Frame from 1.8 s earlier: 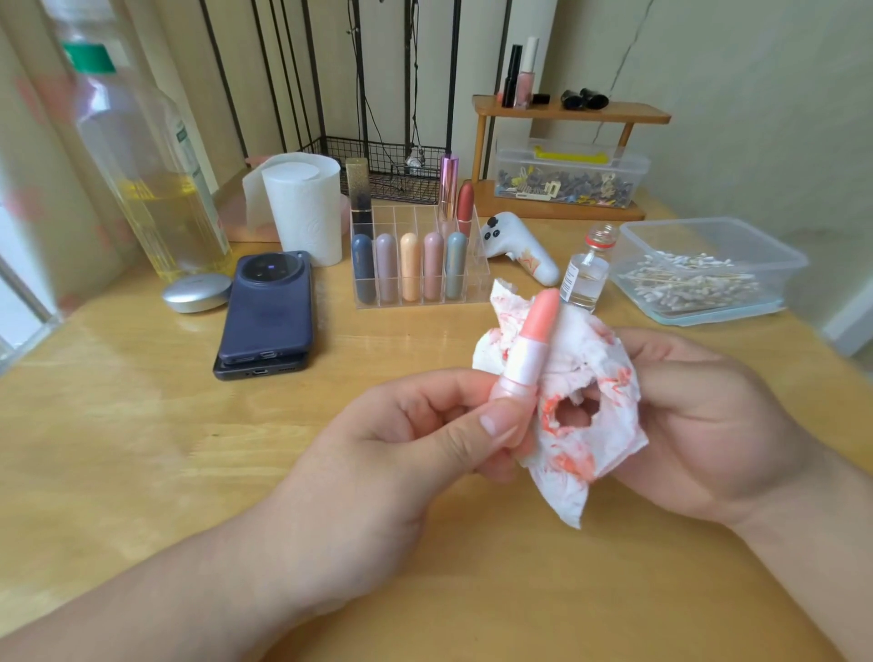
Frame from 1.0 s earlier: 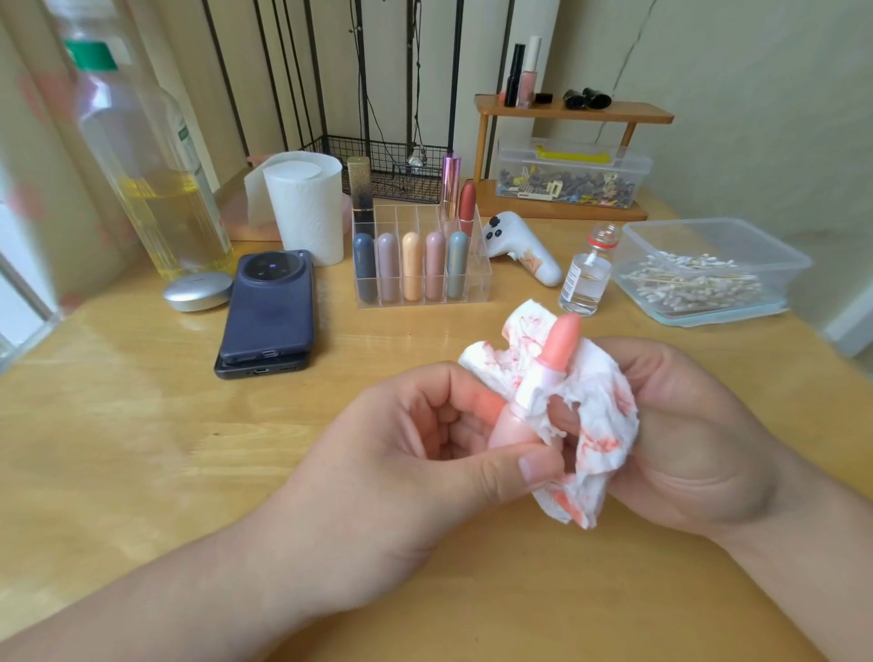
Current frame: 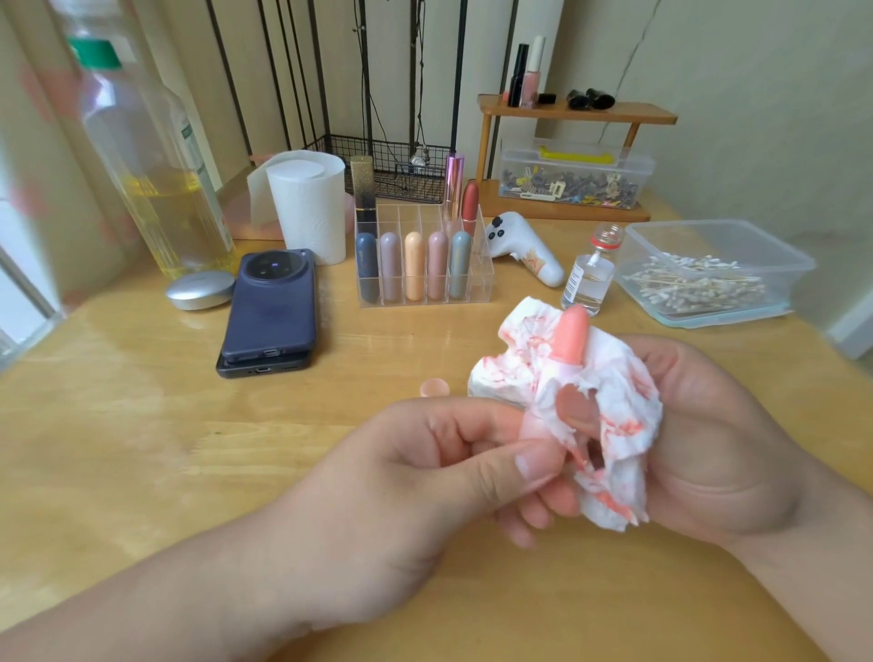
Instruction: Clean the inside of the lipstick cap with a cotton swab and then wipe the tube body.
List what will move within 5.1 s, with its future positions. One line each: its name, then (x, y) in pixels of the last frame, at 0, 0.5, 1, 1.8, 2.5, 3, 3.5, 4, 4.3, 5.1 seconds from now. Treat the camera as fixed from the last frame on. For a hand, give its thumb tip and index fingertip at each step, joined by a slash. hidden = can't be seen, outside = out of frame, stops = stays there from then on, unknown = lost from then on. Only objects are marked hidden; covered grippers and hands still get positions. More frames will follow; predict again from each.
pink lipstick tube: (555, 379) (544, 388) (542, 391) (506, 394) (507, 391) (498, 397) (410, 302) (367, 278) (397, 315) (455, 357)
translucent pink lipstick cap: (434, 389) (434, 389) (434, 389) (434, 389) (434, 389) (434, 389) (434, 389) (434, 389) (434, 389) (524, 347)
stained white tissue: (593, 403) (578, 405) (578, 391) (571, 390) (553, 408) (545, 414) (525, 424) (506, 513) stops
left hand: (556, 453)/(575, 473) (556, 480)/(531, 456) (540, 432)/(553, 434) (519, 421)/(529, 399) (484, 361)/(493, 436) (498, 362)/(479, 463) (380, 287)/(451, 328) (371, 303)/(360, 300) (411, 325)/(387, 310) (457, 380)/(452, 353)
right hand: (552, 415)/(540, 425) (546, 422)/(514, 403) (556, 412)/(531, 401) (551, 397)/(516, 366) (549, 411)/(536, 374) (557, 404)/(539, 390) (551, 420)/(548, 398) (615, 430)/(564, 426) (444, 413)/(469, 381) (512, 380)/(516, 350)

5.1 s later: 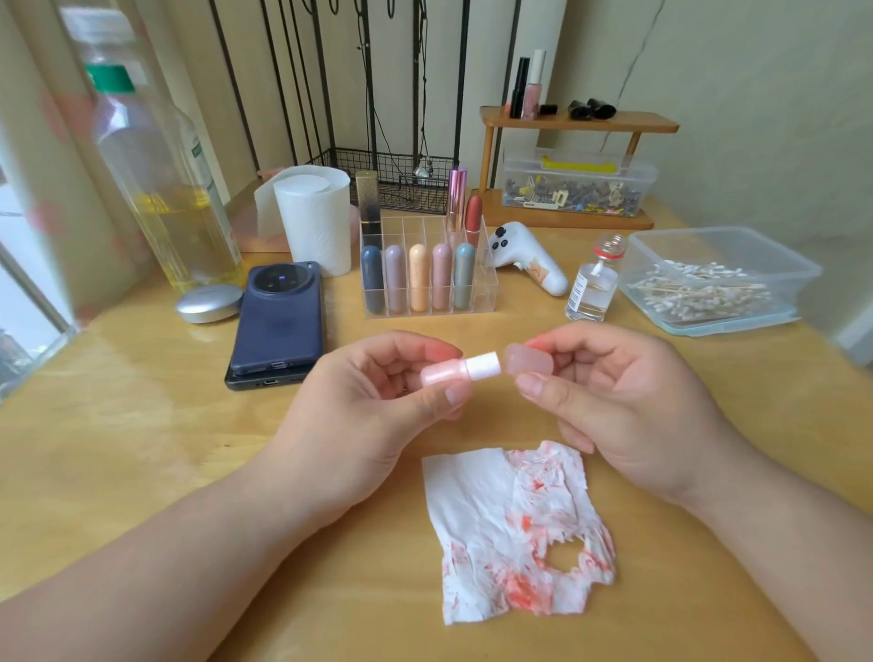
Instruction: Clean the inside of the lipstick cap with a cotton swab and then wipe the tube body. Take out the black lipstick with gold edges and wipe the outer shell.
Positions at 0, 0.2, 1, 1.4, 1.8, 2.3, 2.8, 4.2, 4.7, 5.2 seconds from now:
pink lipstick tube: (460, 370) (462, 378) (462, 399) (469, 381) (470, 219) (429, 220) hidden (434, 238) stops
translucent pink lipstick cap: (528, 362) (524, 382) (498, 373) (489, 344) (483, 188) (429, 198) hidden (434, 220) stops
black and gold lipstick tube: (371, 233) (371, 233) (371, 233) (371, 233) (371, 233) (371, 233) (371, 233) (371, 184) (454, 388) (463, 360)
glittery black-gold lipstick cap: (367, 197) (367, 197) (367, 197) (367, 197) (367, 197) (367, 197) (367, 197) (384, 128) (520, 366) (646, 318)
left hand: (462, 393)/(457, 366) (463, 401)/(462, 368) (499, 405)/(476, 394) (481, 410)/(484, 361) (353, 292)/(358, 291) (371, 302)/(374, 314) (370, 302)/(374, 312) (362, 296)/(337, 284) (498, 406)/(489, 386) (478, 388)/(469, 370)
right hand: (517, 393)/(520, 362) (527, 409)/(514, 376) (485, 387)/(500, 359) (473, 384)/(493, 327) (476, 193)/(483, 174) (431, 192)/(426, 193) (421, 186)/(410, 157) (356, 137)/(384, 134) (501, 374)/(514, 379) (648, 304)/(659, 305)

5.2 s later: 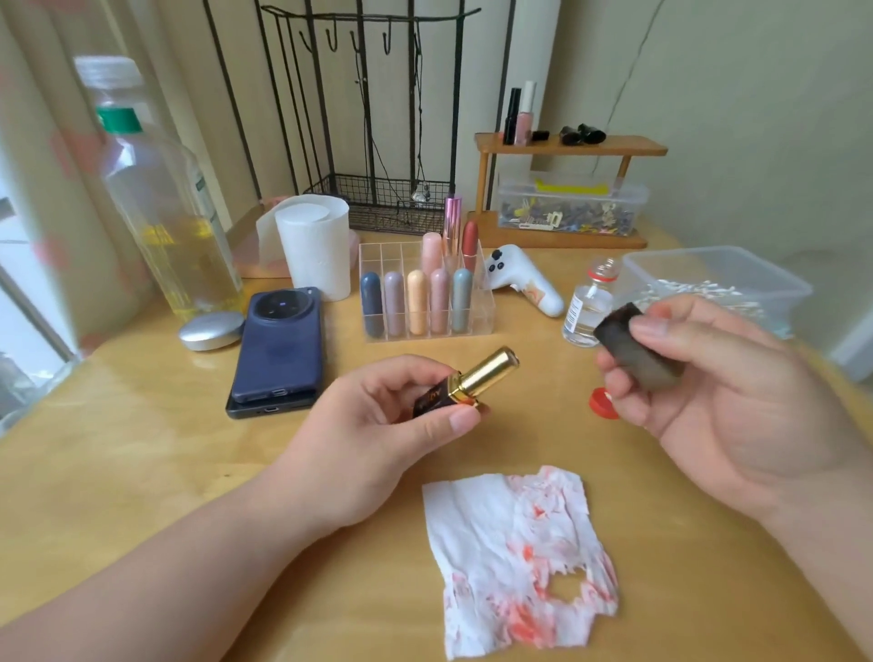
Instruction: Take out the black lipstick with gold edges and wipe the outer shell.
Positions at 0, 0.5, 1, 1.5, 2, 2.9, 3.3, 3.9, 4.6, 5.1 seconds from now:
stained white tissue: (517, 560) (517, 560) (517, 560) (517, 560) (542, 526) (586, 503) (584, 486) (642, 471) (640, 351) (586, 442)
black and gold lipstick tube: (461, 388) (430, 362) (429, 391) (418, 396) (419, 383) stops
glittery black-gold lipstick cap: (637, 347) (515, 396) (509, 418) (511, 418) (511, 418) (511, 418) (511, 418) (511, 418) (518, 446) (492, 417)
left hand: (476, 416)/(467, 397) (455, 384)/(438, 366) (450, 409)/(424, 397) (435, 418)/(383, 393) (525, 527)/(504, 431) (534, 476)/(499, 497) (546, 498)/(520, 513) (548, 481)/(503, 352) (560, 475)/(531, 443) (484, 435)/(505, 451)
right hand: (639, 333)/(650, 332) (505, 412)/(529, 347) (499, 432)/(510, 360) (545, 468)/(563, 435) (604, 513)/(603, 486) (575, 513)/(532, 461) (557, 458)/(556, 479) (592, 446)/(582, 441) (643, 327)/(641, 338) (558, 424)/(520, 416)

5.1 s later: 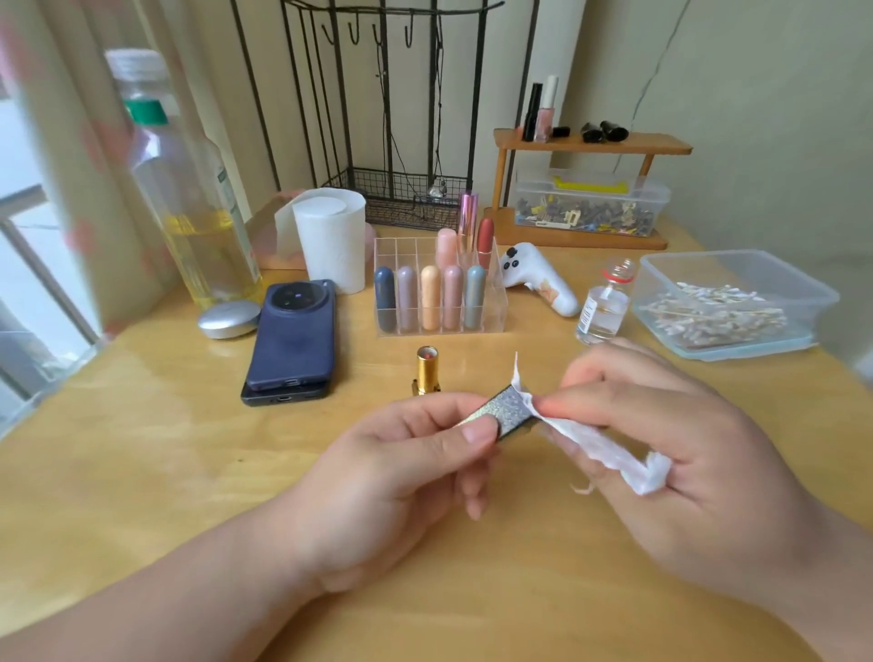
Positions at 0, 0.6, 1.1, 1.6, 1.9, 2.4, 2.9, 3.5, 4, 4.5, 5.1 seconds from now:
stained white tissue: (593, 444) (578, 484) (573, 501) (573, 480) (562, 495) (566, 495) (552, 490) (590, 493) (564, 513) (572, 521) (556, 529)
glittery black-gold lipstick cap: (499, 415) (499, 439) (498, 431) (487, 450) (494, 433) (492, 440) (475, 437) (467, 429) (479, 449) (495, 450) (477, 449)
left hand: (491, 433)/(511, 449) (494, 443)/(511, 479) (498, 460)/(509, 431) (487, 408)/(501, 497) (493, 409)/(457, 453) (490, 413)/(496, 464) (499, 434)/(501, 469) (481, 432)/(485, 445) (506, 456)/(503, 466) (498, 482)/(474, 452) (503, 454)/(483, 467)
right hand: (566, 425)/(528, 415) (531, 455)/(551, 507) (532, 461)/(558, 500) (539, 442)/(539, 478) (529, 461)/(586, 504) (528, 461)/(553, 511) (528, 457)/(558, 515) (545, 474)/(517, 461) (513, 479)/(524, 528) (523, 486)/(580, 529) (517, 480)/(521, 533)

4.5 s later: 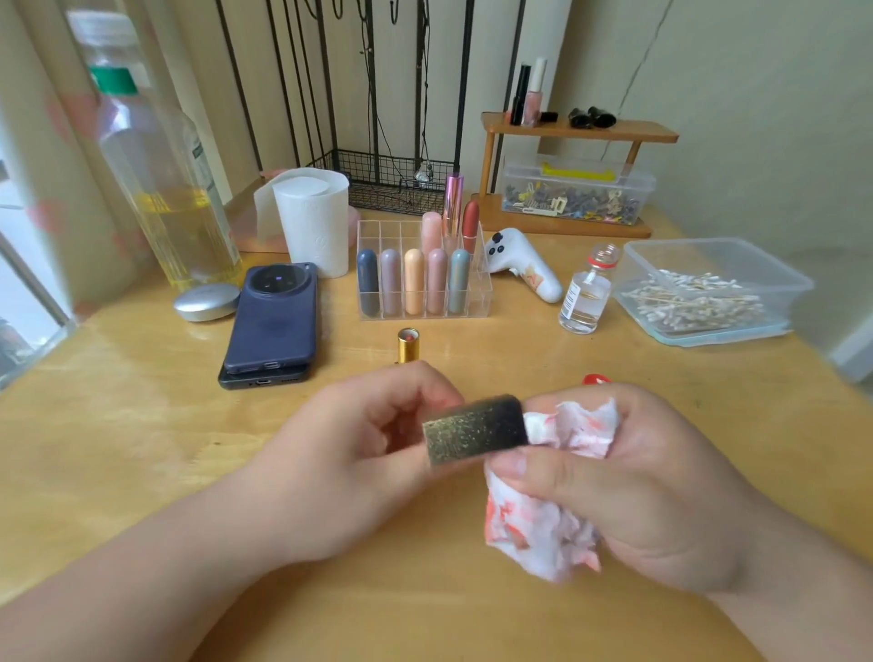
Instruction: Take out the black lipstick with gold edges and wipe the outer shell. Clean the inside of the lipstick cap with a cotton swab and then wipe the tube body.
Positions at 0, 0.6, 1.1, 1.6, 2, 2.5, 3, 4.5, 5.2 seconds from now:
stained white tissue: (548, 498) (532, 507) (530, 514) (533, 500) (556, 501) (630, 420) (594, 459) (553, 490) (553, 490)
glittery black-gold lipstick cap: (473, 430) (455, 427) (451, 423) (455, 422) (471, 431) (444, 388) (473, 431) (483, 431) (488, 427)
wooden cotton swab: hidden hidden hidden hidden hidden hidden hidden (626, 407) (640, 381)
left hand: (476, 461)/(453, 432) (480, 432)/(461, 446) (493, 416)/(467, 409) (461, 443)/(473, 433) (479, 432)/(497, 395) (456, 405)/(471, 374) (479, 434)/(509, 412) (494, 454)/(484, 433) (489, 457)/(494, 426)
right hand: (500, 464)/(555, 505) (495, 459)/(498, 511) (486, 459)/(475, 484) (494, 454)/(476, 493) (522, 459)/(537, 461) (568, 377)/(514, 370) (537, 374)/(460, 362) (620, 434)/(653, 424) (638, 374)/(645, 383)

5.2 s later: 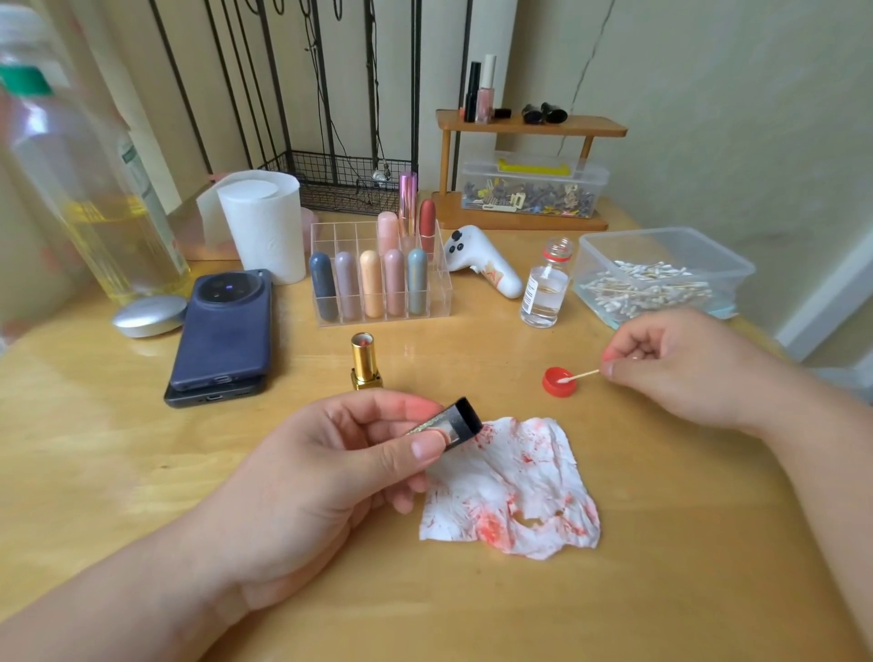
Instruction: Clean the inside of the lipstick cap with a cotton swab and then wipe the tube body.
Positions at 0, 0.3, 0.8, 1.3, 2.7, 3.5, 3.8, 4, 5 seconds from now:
glittery black-gold lipstick cap: (442, 430) (444, 429) (444, 426) (448, 430) (441, 419) (446, 418) (445, 424) (447, 427) (431, 403)
wooden cotton swab: (597, 371) (597, 360) (603, 347) (546, 399) (526, 394) (526, 395) (527, 436) (522, 430) (515, 416)
left hand: (442, 461)/(450, 427) (453, 485)/(445, 436) (443, 462)/(447, 426) (439, 460)/(448, 416) (423, 428)/(453, 412) (420, 431)/(457, 413) (431, 429)/(453, 415) (442, 439)/(456, 418) (417, 423)/(425, 388)
right hand: (596, 364)/(603, 373) (595, 357)/(607, 366) (604, 351)/(614, 354) (555, 405)/(562, 405) (531, 406)/(545, 404) (533, 406)/(552, 415) (537, 446)/(549, 447) (528, 445)/(541, 445) (515, 431)/(531, 439)

